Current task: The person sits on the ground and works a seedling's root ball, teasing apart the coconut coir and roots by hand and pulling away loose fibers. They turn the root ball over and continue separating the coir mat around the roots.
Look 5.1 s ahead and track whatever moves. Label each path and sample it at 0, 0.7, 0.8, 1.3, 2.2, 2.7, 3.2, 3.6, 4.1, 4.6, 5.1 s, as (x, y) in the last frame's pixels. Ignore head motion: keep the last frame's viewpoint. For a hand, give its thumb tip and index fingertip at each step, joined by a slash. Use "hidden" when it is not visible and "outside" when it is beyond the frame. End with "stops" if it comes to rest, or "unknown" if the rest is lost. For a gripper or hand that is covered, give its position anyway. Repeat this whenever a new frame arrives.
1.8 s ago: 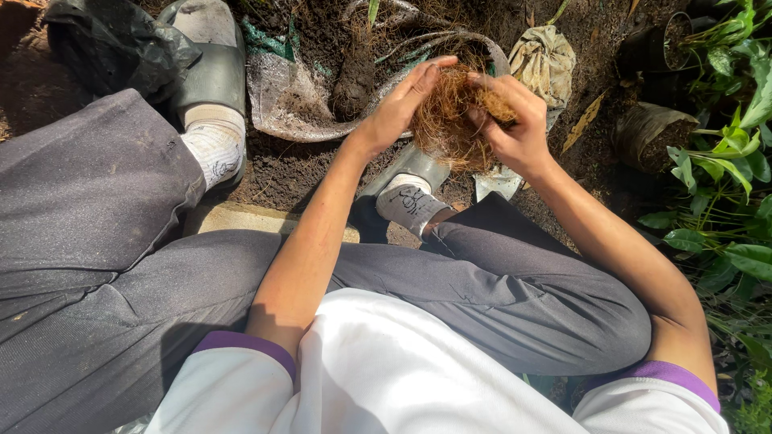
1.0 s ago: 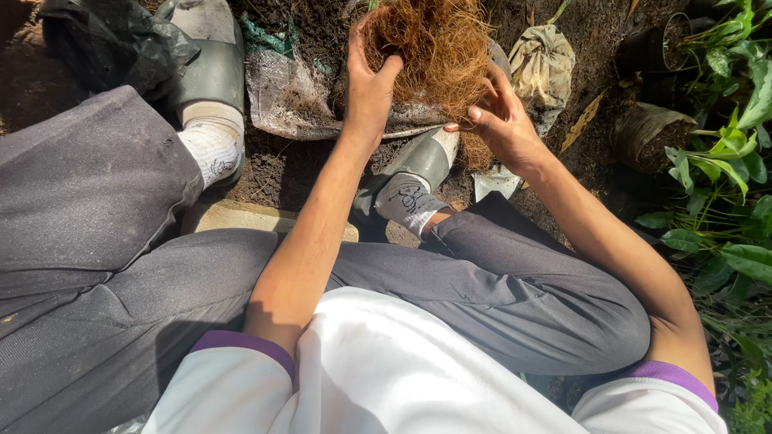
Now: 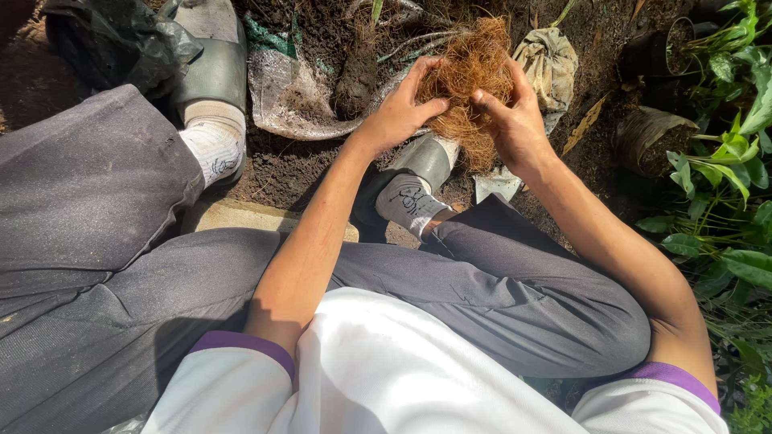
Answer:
clump of brown coconut coir: (467, 77) (473, 100) (473, 99) (469, 101) (470, 93) (472, 96) (472, 95) (471, 98) (504, 80) (508, 81) (520, 75)
left hand: (452, 101)/(449, 53) (446, 71)/(448, 53) (448, 77)/(454, 53) (446, 87)/(447, 74) (430, 99)/(431, 88) (422, 75)/(431, 72) (440, 77)/(446, 67) (456, 94)/(457, 71) (456, 126)/(445, 111) (470, 98)/(474, 76) (464, 135)/(473, 111)
right hand: (478, 95)/(506, 57) (465, 115)/(484, 67) (467, 114)/(483, 66) (462, 120)/(476, 78) (470, 116)/(482, 63) (478, 103)/(488, 70) (472, 108)/(481, 73) (471, 109)/(479, 79) (512, 78)/(535, 43) (510, 80)/(534, 41) (527, 67)/(551, 35)

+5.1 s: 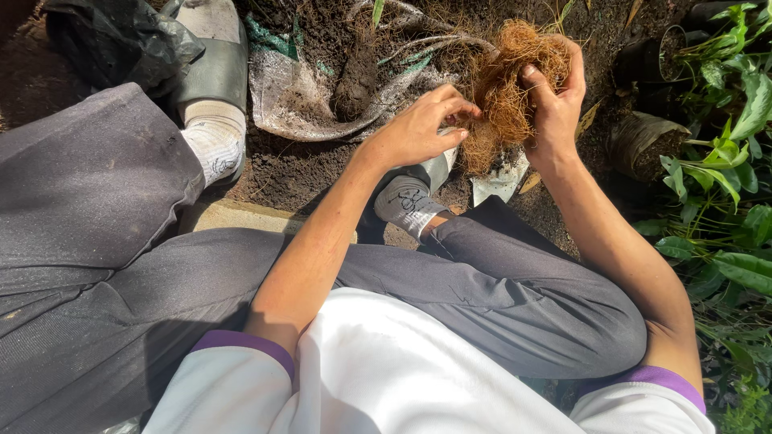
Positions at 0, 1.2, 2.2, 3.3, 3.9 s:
clump of brown coconut coir: (519, 80) (489, 92) (502, 92) (476, 91) (471, 108)
left hand: (463, 137)/(472, 114) (448, 74)/(454, 39) (458, 113)/(453, 106) (458, 108)/(453, 79) (452, 115)/(459, 85)
right hand: (525, 71)/(549, 40) (483, 113)/(504, 61) (501, 96)/(522, 53) (480, 111)/(492, 66) (467, 117)/(466, 81)

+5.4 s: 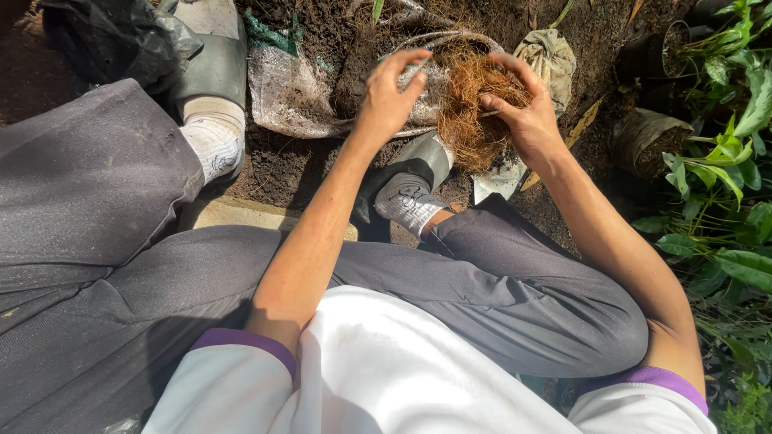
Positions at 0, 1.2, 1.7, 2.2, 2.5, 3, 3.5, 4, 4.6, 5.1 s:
clump of brown coconut coir: (480, 102) (502, 98) (511, 87) (521, 88) (536, 76) (524, 75) (524, 74) (523, 74) (527, 75) (516, 86)
seedling with dark soil root ball: (353, 76) (484, 80) (481, 68) (484, 61) (484, 55) (487, 58) (493, 62) (495, 72) (500, 73) (485, 88)
left hand: (426, 73)/(430, 47) (477, 124)/(468, 55) (483, 117)/(464, 42) (485, 114)/(462, 40) (487, 110)/(463, 37) (485, 110)/(454, 32) (483, 113)/(449, 33) (491, 119)/(469, 49) (469, 102)/(466, 41) (455, 90)/(458, 72)
right hand: (484, 100)/(493, 61) (524, 93)/(513, 54) (510, 107)/(514, 58) (555, 90)/(515, 68) (573, 87)/(543, 63) (522, 108)/(520, 62) (507, 112)/(503, 73) (485, 110)/(489, 85) (500, 111)/(498, 81) (496, 125)/(488, 93)

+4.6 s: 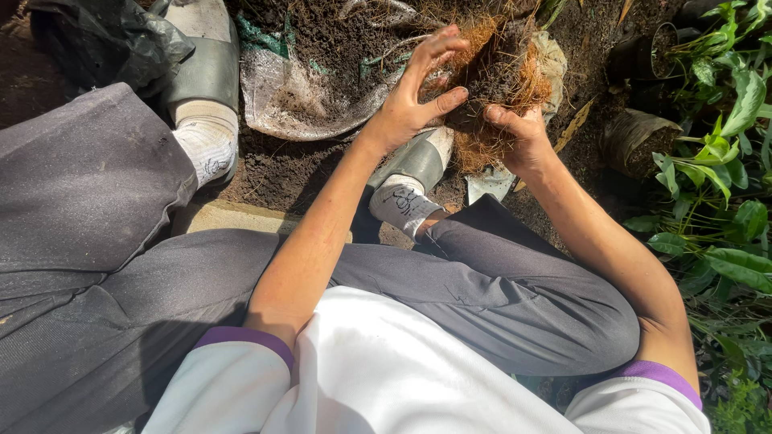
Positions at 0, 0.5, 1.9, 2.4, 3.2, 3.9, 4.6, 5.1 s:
clump of brown coconut coir: (519, 77) (508, 87) (472, 90) (459, 78) (432, 65) (425, 56) (434, 52) (465, 59)
seedling with dark soil root ball: (492, 75) (478, 90) (435, 88) (426, 84) (396, 61) (392, 52) (393, 40) (433, 44)
left hand: (462, 103)/(458, 44) (448, 92)/(451, 73) (409, 60)/(443, 47) (423, 66)/(416, 42) (396, 43)/(369, 28) (380, 44)/(365, 33) (416, 56)/(398, 40) (451, 82)/(450, 41)
right hand: (492, 112)/(491, 82) (489, 126)/(480, 94) (455, 126)/(476, 66) (460, 112)/(484, 60) (456, 115)/(464, 96) (435, 143)/(406, 113) (471, 125)/(440, 100) (472, 84)/(484, 47)

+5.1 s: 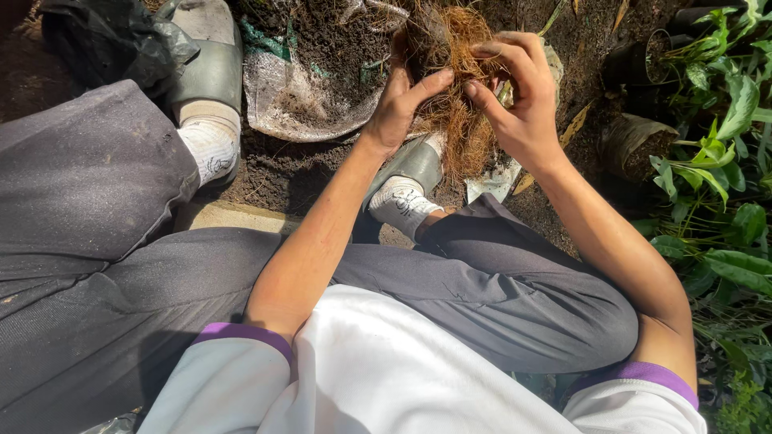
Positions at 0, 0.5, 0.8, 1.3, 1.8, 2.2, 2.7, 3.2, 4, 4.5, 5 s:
clump of brown coconut coir: (463, 63) (473, 66) (470, 64) (484, 84) (508, 79) (523, 76) (516, 79) (509, 76) (494, 93) (497, 97) (492, 124)
seedling with dark soil root ball: (432, 48) (445, 54) (444, 52) (464, 72) (496, 65) (517, 62) (513, 65) (515, 69) (502, 81) (505, 87) (501, 100)
left hand: (450, 85)/(448, 46) (453, 76)/(443, 41) (441, 69)/(431, 33) (456, 88)/(451, 49) (479, 87)/(470, 50) (481, 111)/(490, 95) (454, 92)/(472, 83) (541, 164)/(507, 85) (485, 147)/(477, 54) (489, 154)/(482, 63) (493, 135)/(480, 108)
right hand: (470, 87)/(481, 51) (477, 96)/(487, 79) (447, 117)/(494, 31) (445, 132)/(493, 38) (481, 110)/(517, 38) (504, 81)/(522, 55) (505, 104)/(509, 87) (515, 81)/(524, 67) (504, 81)/(537, 50) (497, 91)/(532, 49) (488, 96)/(494, 56)

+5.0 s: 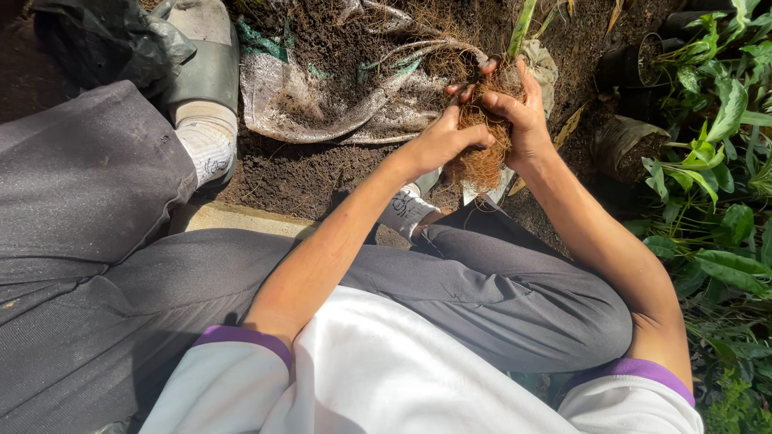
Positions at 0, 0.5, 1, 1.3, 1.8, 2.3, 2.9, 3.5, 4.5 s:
clump of brown coconut coir: (489, 125) (494, 112) (497, 133) (490, 106) (510, 103) (507, 95) (499, 107) (512, 97) (499, 126)
seedling with dark soil root ball: (497, 101) (503, 95) (508, 112) (504, 89) (521, 88) (519, 86) (518, 90) (527, 87) (511, 107)
left hand: (489, 136)/(476, 109) (505, 167)/(474, 69) (489, 170)/(492, 119) (499, 146)/(472, 78) (516, 177)/(486, 74) (486, 118)/(483, 85) (459, 80)/(475, 98) (506, 131)/(480, 58) (484, 160)/(484, 138)
right hand: (485, 98)/(491, 58) (506, 78)/(548, 43) (508, 128)/(498, 64) (493, 86)/(536, 45) (522, 67)/(568, 44) (527, 66)/(552, 35) (533, 103)/(528, 64) (531, 66)/(545, 52) (506, 96)/(514, 69)

